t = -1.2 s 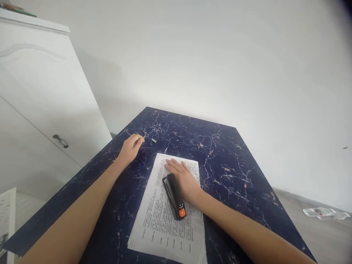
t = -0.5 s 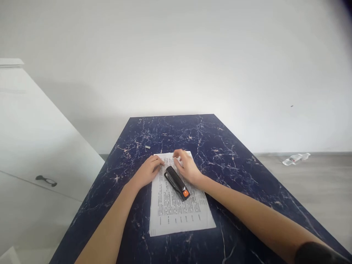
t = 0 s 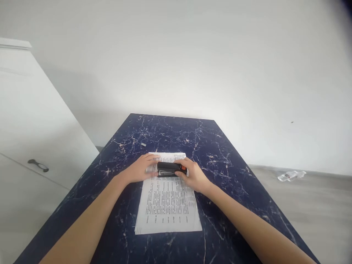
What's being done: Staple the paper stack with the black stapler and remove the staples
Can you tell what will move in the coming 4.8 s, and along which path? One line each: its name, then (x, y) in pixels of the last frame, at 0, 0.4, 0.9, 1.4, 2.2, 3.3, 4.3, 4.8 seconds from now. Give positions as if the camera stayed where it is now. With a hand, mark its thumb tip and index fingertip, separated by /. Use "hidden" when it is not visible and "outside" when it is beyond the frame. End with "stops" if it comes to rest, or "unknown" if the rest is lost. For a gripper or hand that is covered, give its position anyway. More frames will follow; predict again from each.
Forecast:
left hand: (158, 174)/(163, 163) (162, 181)/(165, 162) (161, 180)/(165, 160) (150, 149)/(156, 151) (164, 164)/(163, 158) (156, 165)/(162, 162) (141, 154)/(144, 155) (143, 153)/(147, 154)
right hand: (177, 173)/(173, 166) (183, 165)/(173, 161) (182, 165)/(172, 160) (183, 171)/(174, 166) (172, 177)/(173, 166) (205, 145)/(205, 143) (178, 174)/(175, 166) (178, 174)/(175, 166)

